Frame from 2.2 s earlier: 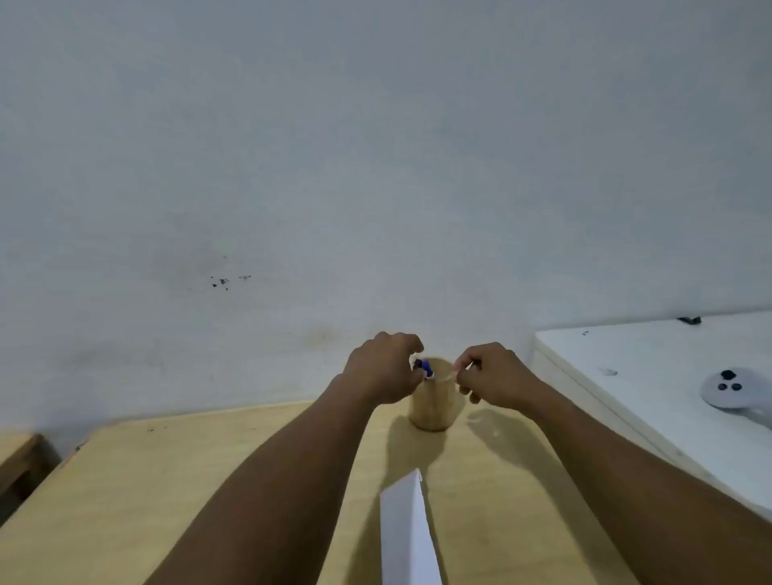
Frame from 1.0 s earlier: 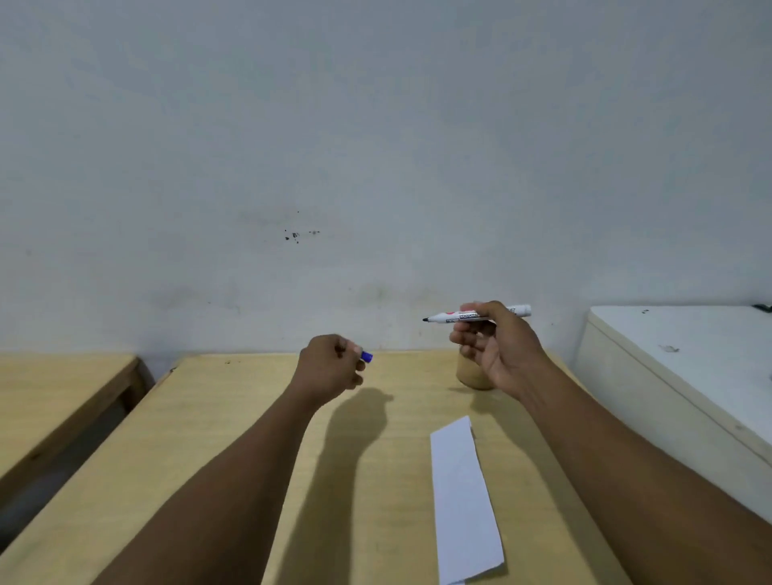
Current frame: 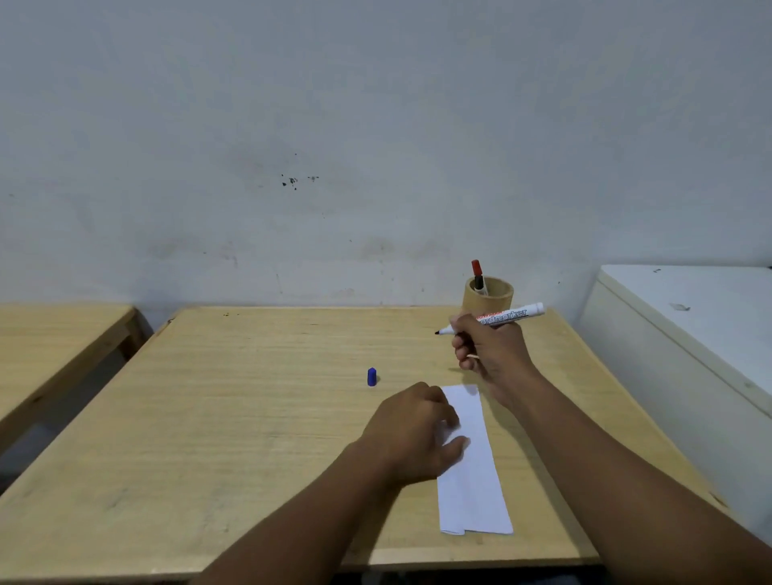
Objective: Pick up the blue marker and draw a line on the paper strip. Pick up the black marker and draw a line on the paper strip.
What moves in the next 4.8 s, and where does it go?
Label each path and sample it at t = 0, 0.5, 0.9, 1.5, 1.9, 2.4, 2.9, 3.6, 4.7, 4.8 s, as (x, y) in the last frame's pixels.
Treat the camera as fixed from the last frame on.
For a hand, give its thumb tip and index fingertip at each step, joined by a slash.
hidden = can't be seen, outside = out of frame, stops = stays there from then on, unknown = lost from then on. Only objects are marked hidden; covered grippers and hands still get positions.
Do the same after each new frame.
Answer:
blue marker: (492, 320) (480, 370) (476, 372) (525, 307) (505, 275) (522, 274) (504, 271) (488, 279) (472, 281) (472, 281)
black marker: (480, 286) (480, 286) (480, 286) (480, 286) (480, 286) (480, 286) (480, 286) (480, 286) (470, 285) (473, 304)
blue marker cap: (372, 376) (372, 376) (372, 376) (371, 372) (431, 271) (443, 267) (455, 267) (487, 277) (471, 276) (471, 276)
left hand: (466, 438)/(458, 419) (471, 451)/(455, 422) (470, 452)/(452, 423) (385, 375)/(388, 376) (427, 258)/(426, 265) (441, 257)/(438, 261) (454, 256)/(449, 259) (501, 279)/(487, 259) (369, 336)/(364, 345) (382, 369)/(378, 375)
right hand: (453, 321)/(453, 326) (447, 380)/(450, 387) (444, 386)/(450, 393) (486, 301)/(483, 310) (472, 267)/(466, 267) (491, 261)/(480, 267) (478, 251)/(470, 273) (528, 267)/(518, 287) (455, 276)/(454, 280) (445, 297)/(451, 303)

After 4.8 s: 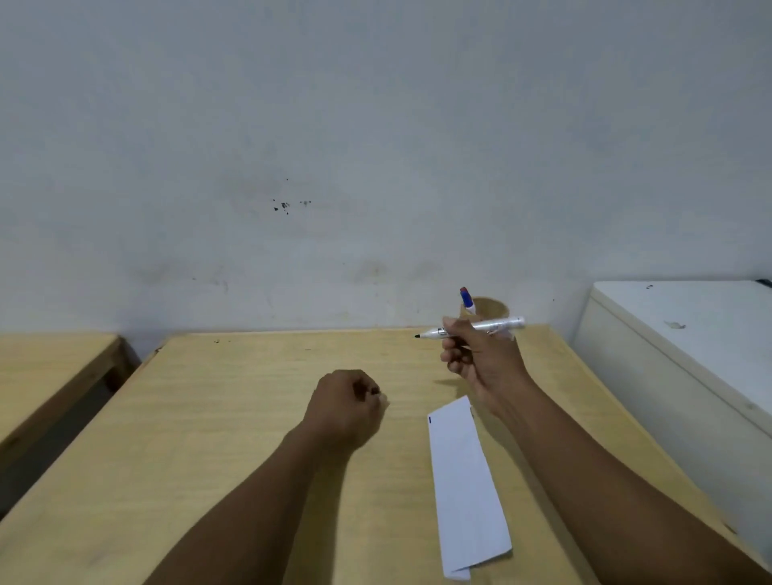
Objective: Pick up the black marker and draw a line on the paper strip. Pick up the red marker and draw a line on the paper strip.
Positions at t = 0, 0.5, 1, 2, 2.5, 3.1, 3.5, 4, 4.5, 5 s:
black marker: (472, 328) (476, 395) (481, 396) (506, 385) (513, 322) (507, 310) (505, 311) (475, 294) (478, 306) (471, 305)
red marker: (463, 291) (463, 291) (463, 291) (463, 291) (463, 291) (463, 291) (463, 291) (463, 291) (463, 291) (487, 287)
black marker cap: hidden (377, 397) (378, 398) (378, 398) (377, 389) (446, 307) (459, 306) (466, 303) stops
red marker cap: (463, 289) (463, 289) (463, 289) (463, 289) (463, 289) (463, 289) (463, 289) (463, 289) (463, 289) (443, 293)
left hand: (380, 398)/(377, 403) (386, 407)/(382, 375) (448, 468)/(431, 433) (448, 462)/(439, 434) (387, 391)/(387, 397) (443, 297)/(446, 311) (460, 294)/(460, 305) (471, 265)/(464, 271) (458, 279)/(475, 279) (486, 254)/(483, 262)
right hand: (443, 322)/(449, 328) (451, 389)/(449, 402) (451, 401)/(454, 409) (472, 390)/(468, 399) (483, 316)/(480, 325) (482, 302)/(475, 303) (475, 298)/(469, 308) (547, 280)/(536, 310) (520, 308)/(516, 330) (516, 299)/(511, 318)

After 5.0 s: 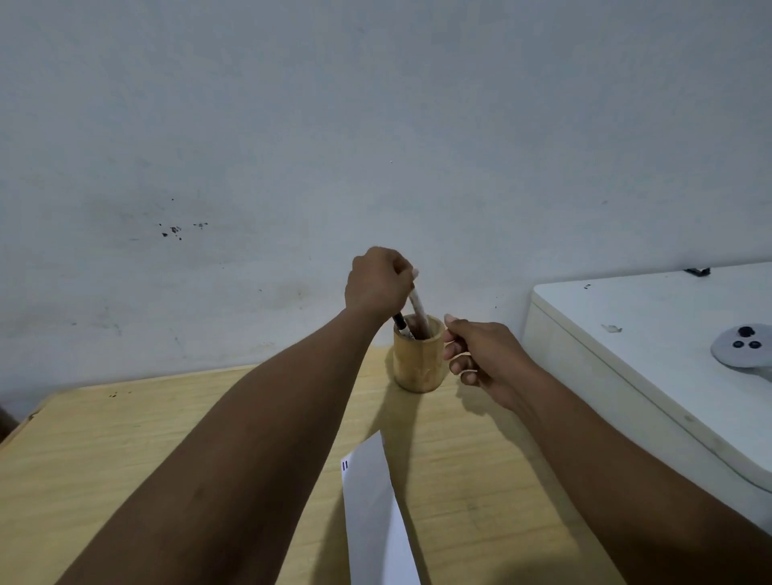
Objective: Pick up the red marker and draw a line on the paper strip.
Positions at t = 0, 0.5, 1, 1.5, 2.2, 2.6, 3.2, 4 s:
red marker: (417, 305) (388, 340) (384, 378) (388, 437) (383, 435) (385, 437) (429, 348) (417, 308)
red marker cap: (367, 320) (327, 333) (278, 455) (300, 469) (300, 469) (300, 469) (308, 402) (360, 311)
left hand: (412, 270)/(410, 278) (334, 334)/(334, 334) (290, 469)/(294, 470) (345, 497)/(313, 443) (351, 514)/(316, 447) (352, 513)/(315, 448) (308, 394)/(305, 408) (362, 306)/(367, 320)
right hand: (445, 319)/(441, 341) (387, 315)/(369, 334) (364, 372)/(354, 376) (357, 434)/(354, 439) (340, 453)/(350, 462) (342, 461)/(349, 470) (389, 335)/(390, 353) (380, 298)/(376, 312)

